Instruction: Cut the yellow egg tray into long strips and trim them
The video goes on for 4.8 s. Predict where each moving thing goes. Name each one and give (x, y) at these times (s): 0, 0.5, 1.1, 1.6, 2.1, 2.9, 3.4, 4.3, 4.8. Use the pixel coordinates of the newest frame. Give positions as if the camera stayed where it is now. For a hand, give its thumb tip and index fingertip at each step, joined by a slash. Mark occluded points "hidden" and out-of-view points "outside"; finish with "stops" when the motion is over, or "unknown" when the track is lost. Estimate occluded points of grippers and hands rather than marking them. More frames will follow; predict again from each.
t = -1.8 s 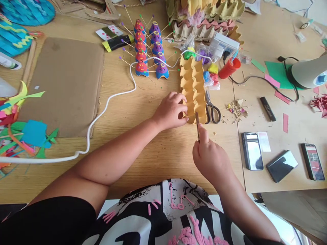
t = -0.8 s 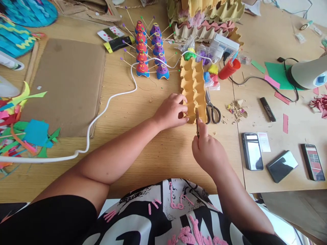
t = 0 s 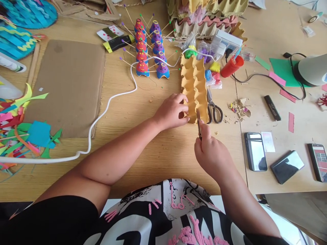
red utility knife: (200, 131) (211, 140) (206, 140) (202, 139) (202, 137) (201, 137) (205, 137) (208, 137) (211, 136)
right hand: (200, 140)/(201, 126) (210, 144)/(206, 130) (206, 147)/(204, 132) (202, 146)/(201, 131) (202, 143)/(201, 128) (202, 144)/(201, 130) (205, 142)/(203, 128) (210, 143)/(205, 128) (213, 138)/(204, 130)

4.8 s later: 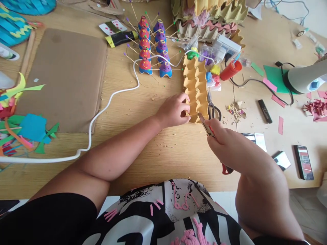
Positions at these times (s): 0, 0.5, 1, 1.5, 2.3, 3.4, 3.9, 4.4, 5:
red utility knife: (211, 135) (209, 136) (210, 137) (211, 139) (207, 137) (207, 136) (201, 133) stops
right hand: (213, 137)/(204, 129) (211, 141)/(204, 129) (212, 141)/(205, 129) (211, 142)/(206, 129) (210, 143)/(206, 128) (208, 140)/(205, 126) (203, 141)/(202, 129) stops

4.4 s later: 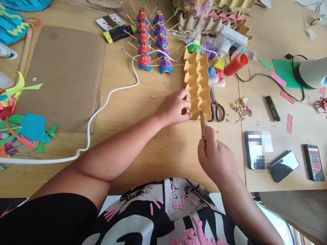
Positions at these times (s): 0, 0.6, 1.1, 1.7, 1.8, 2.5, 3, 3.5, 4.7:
red utility knife: (204, 134) (205, 134) (205, 133) (202, 126) (204, 127) (203, 124) (202, 134) (221, 130) (205, 134)
right hand: (203, 141)/(203, 127) (205, 141)/(205, 126) (205, 139)/(205, 124) (205, 134)/(204, 120) (205, 135)/(205, 121) (205, 130)/(203, 118) (203, 143)/(204, 130) (219, 131)/(211, 126) (204, 139)/(203, 127)

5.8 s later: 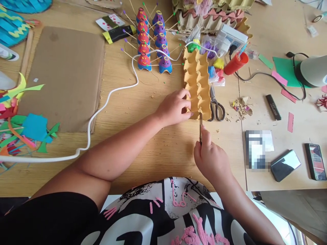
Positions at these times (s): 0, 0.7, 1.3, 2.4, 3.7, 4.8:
yellow two-row egg tray strip: (197, 84) (197, 83) (197, 83) (198, 84) (201, 85) (202, 88)
red utility knife: (201, 135) (203, 137) (210, 140) (223, 104) hidden (248, 110)
left hand: (190, 112)/(187, 112) (190, 113)/(187, 111) (190, 113)/(187, 111) (188, 112)/(191, 107) (189, 111)/(193, 104) (190, 113)/(194, 107)
right hand: (200, 142)/(201, 129) (201, 143)/(202, 131) (207, 142)/(205, 129) (215, 111)/(216, 108) unknown

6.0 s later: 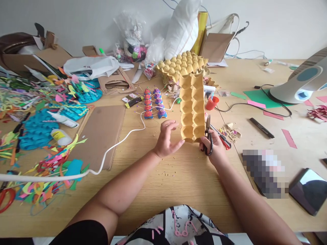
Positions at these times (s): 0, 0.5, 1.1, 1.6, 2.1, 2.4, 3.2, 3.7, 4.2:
yellow two-row egg tray strip: (192, 107) (171, 119) (174, 145) (185, 141) (181, 125) (183, 123) (198, 110) (178, 92) (195, 100)
black scissors: (207, 135) (213, 134) (211, 135) (220, 134) (201, 139) (201, 139) (215, 133) (206, 140) (207, 137)
left hand: (183, 141)/(179, 125) (165, 121)/(182, 129) (170, 130)/(182, 126) (174, 139)/(182, 123) (178, 134)/(169, 112) (180, 135)/(170, 113) (186, 139)/(186, 129) (179, 130)/(175, 119) (183, 138)/(181, 125)
right hand: (200, 136)/(205, 133) (205, 136)/(213, 130) (208, 139)/(214, 128) (212, 135)/(222, 126) (192, 145)/(198, 137) (193, 144)/(198, 136) (203, 136)/(210, 130) (195, 146)/(201, 135) (196, 141)/(205, 132)

